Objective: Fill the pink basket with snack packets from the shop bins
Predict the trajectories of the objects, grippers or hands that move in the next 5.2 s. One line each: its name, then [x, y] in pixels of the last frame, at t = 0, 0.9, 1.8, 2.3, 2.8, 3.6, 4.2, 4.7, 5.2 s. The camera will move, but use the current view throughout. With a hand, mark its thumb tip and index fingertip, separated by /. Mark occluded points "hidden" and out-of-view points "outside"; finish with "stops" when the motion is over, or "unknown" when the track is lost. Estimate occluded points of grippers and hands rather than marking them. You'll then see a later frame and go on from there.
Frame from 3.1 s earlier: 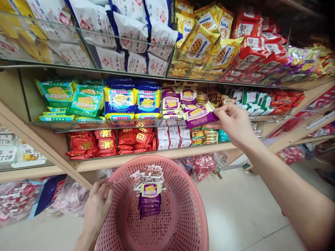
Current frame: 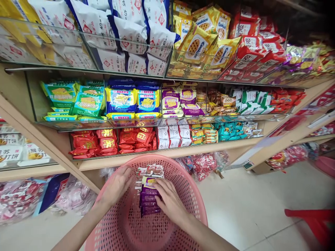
pink perforated plastic basket: [148, 211] [148, 213] [156, 189] [157, 189] [157, 189] [154, 196] [152, 210] [150, 210] [154, 200]
purple and cream biscuit packet: [192, 109] [192, 109] [192, 108] [192, 108] [194, 108] [194, 110] [188, 135] [151, 181] [151, 184]
left hand: [132, 175]/[135, 173] [122, 174]/[123, 168] [120, 174]/[123, 166] [120, 174]/[123, 165] [120, 175]/[123, 165] [120, 175]/[123, 167] [122, 175]/[124, 168] [118, 175]/[122, 171] [117, 178]/[120, 171]
right hand: [157, 197]/[151, 185] [157, 200]/[155, 176] [205, 115]/[202, 115] [204, 113]/[202, 113] [205, 113]/[204, 116] [204, 111]/[206, 112] [202, 136]/[204, 138] [163, 180]/[167, 185] [164, 184]/[167, 192]

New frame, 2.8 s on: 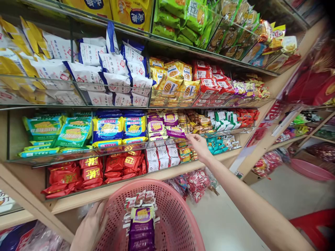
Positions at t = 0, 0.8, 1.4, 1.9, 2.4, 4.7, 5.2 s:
pink perforated plastic basket: [149, 223] [146, 233] outside outside [146, 239] hidden [147, 235]
purple and cream biscuit packet: [176, 132] [177, 133] [174, 158] [142, 214] [142, 218] stops
purple and cream biscuit packet: [171, 119] [171, 119] [171, 119] [171, 119] [171, 119] [169, 120] [163, 121]
left hand: [106, 212]/[109, 198] [106, 212]/[110, 200] [108, 211]/[111, 201] [103, 213]/[108, 206] [101, 217]/[106, 206] unknown
right hand: [187, 135]/[187, 137] [186, 133]/[188, 134] [186, 157]/[188, 159] [154, 211]/[159, 216] [156, 215]/[160, 225] [165, 122]/[164, 126] [172, 116]/[171, 120]

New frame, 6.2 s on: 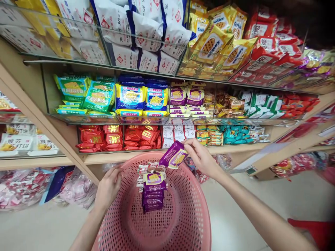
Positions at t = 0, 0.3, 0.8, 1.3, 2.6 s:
purple and cream biscuit packet: [174, 155] [169, 161] [135, 194] [131, 190] [156, 177]
left hand: [120, 174]/[124, 171] [119, 175]/[124, 170] [126, 184]/[133, 173] [128, 179]/[131, 172] [151, 180]/[150, 181]
right hand: [186, 147]/[185, 149] [179, 150]/[179, 154] [135, 177]/[137, 179] [137, 180]/[137, 171] [163, 168]/[160, 169]

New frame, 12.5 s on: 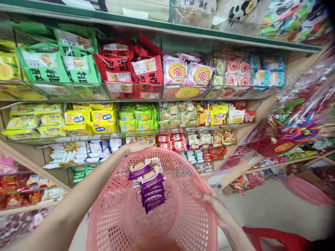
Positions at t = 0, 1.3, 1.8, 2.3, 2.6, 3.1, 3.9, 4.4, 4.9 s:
pink perforated plastic basket: [153, 209] [150, 212] [149, 211] [151, 208] [152, 207] [153, 205] [149, 208] [148, 207] [148, 203]
purple and cream biscuit packet: [139, 169] [136, 172] [143, 169] [147, 172] [149, 170] [150, 168] [147, 174] [147, 174] [145, 173]
left hand: [153, 147]/[150, 154] [153, 151]/[143, 154] [152, 150]/[142, 155] [152, 149]/[145, 155] [152, 148]/[144, 154] [154, 147]/[147, 153] [150, 148]/[141, 153] [146, 163]/[144, 146] [143, 165]/[141, 145]
right hand: [201, 200]/[196, 178] [146, 164]/[151, 167] [153, 162]/[156, 165] [157, 167]/[161, 170] [158, 164]/[161, 168] [160, 161]/[163, 165] [157, 168]/[160, 171] [157, 166]/[159, 171] [154, 165]/[156, 170]

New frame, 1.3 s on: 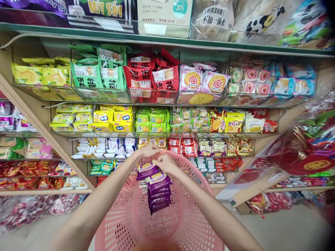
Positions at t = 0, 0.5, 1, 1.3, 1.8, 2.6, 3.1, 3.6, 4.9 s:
pink perforated plastic basket: [159, 209] [158, 208] [159, 205] [160, 204] [161, 203] [158, 205] [156, 204] [156, 200] [153, 193]
purple and cream biscuit packet: [147, 169] [154, 167] [158, 171] [159, 169] [160, 168] [157, 173] [157, 173] [155, 172] [147, 171]
left hand: [164, 151]/[155, 154] [163, 150]/[154, 155] [164, 149]/[157, 154] [164, 149]/[156, 153] [165, 147]/[158, 153] [162, 149]/[153, 153] [157, 162]/[156, 147] [154, 164]/[153, 145] [146, 162]/[143, 144]
right hand: [157, 163]/[161, 166] [164, 161]/[166, 165] [168, 166]/[171, 171] [169, 164]/[171, 169] [171, 161]/[173, 166] [167, 167]/[170, 171] [167, 166]/[169, 171] [165, 165]/[166, 170] [183, 138]/[184, 138]

